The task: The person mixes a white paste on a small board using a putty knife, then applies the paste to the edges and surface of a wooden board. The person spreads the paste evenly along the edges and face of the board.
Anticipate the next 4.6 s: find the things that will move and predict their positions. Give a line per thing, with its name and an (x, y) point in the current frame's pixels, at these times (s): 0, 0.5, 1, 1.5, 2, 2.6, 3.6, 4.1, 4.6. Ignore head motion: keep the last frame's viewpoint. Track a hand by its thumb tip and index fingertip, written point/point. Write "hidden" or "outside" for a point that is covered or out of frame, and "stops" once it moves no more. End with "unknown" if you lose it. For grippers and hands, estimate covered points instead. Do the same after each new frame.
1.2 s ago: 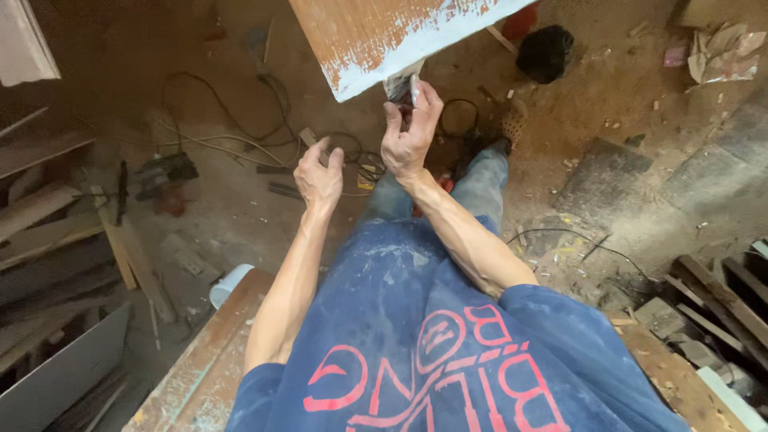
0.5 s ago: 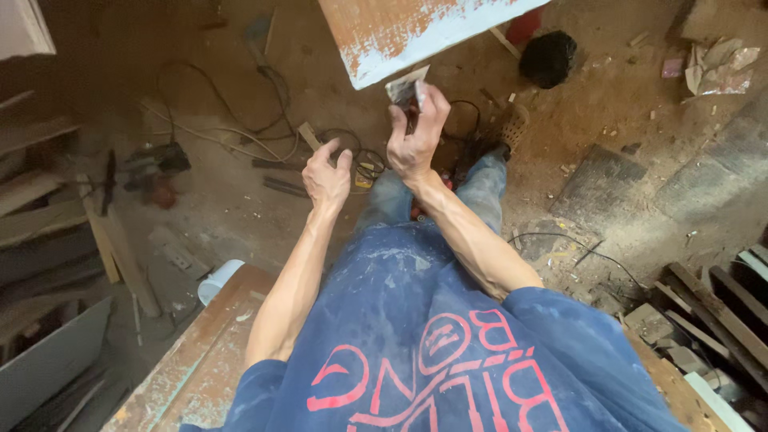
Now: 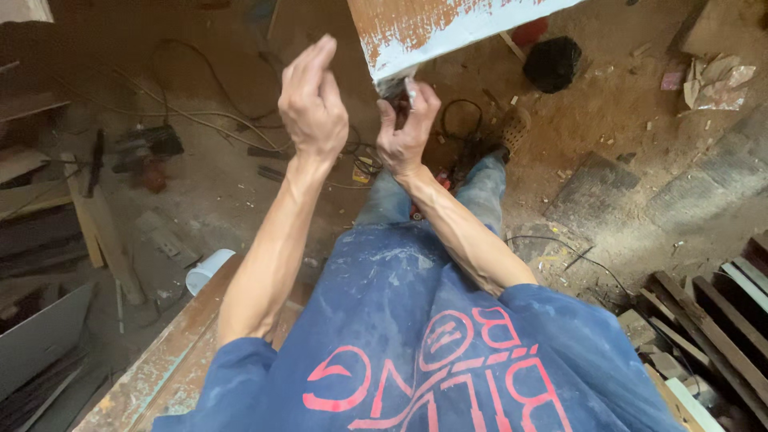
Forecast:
putty knife with dark handle: (396, 96) (390, 100) (453, 78) (534, 42) (562, 10) (541, 43) (586, 5) outside outside
left hand: (324, 72)/(330, 42) (355, 41)/(373, 6) (372, 20)/outside (411, 12)/outside (449, 4)/outside (468, 8)/outside outside (426, 29)/(397, 26) (429, 95)/(403, 93)
right hand: (384, 109)/(410, 89) (385, 114)/(406, 92) (444, 91)/(471, 71) (517, 57)/(545, 41) (548, 36)/(577, 21) (532, 67)/(551, 52) outside outside outside

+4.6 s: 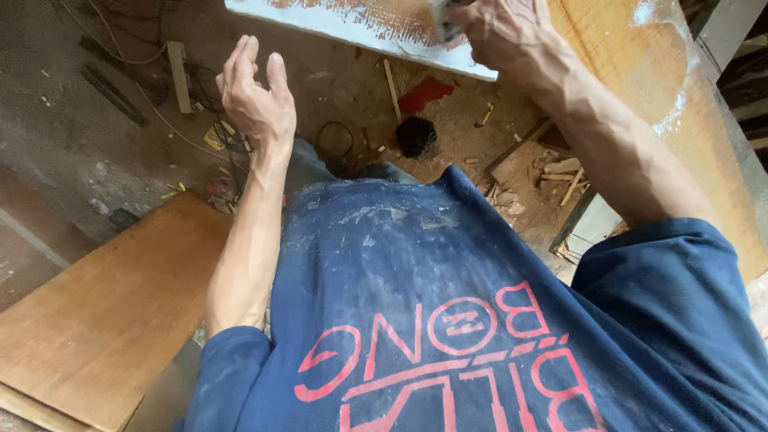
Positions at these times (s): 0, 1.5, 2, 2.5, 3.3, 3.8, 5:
putty knife with dark handle: (448, 24) (442, 28) (426, 90) (383, 84) (351, 67) (341, 72) (314, 53)
left hand: (275, 58)/(253, 42) (297, 70)/(279, 48) (327, 18)/outside (306, 20)/outside (302, 21)/outside (285, 7)/outside outside
right hand: (468, 26)/(439, 27) (468, 34)/(452, 42) (405, 96)/(433, 87) (364, 83)/(390, 85) (339, 70)/(365, 70) (329, 74)/(354, 72) (294, 55)/(315, 52)

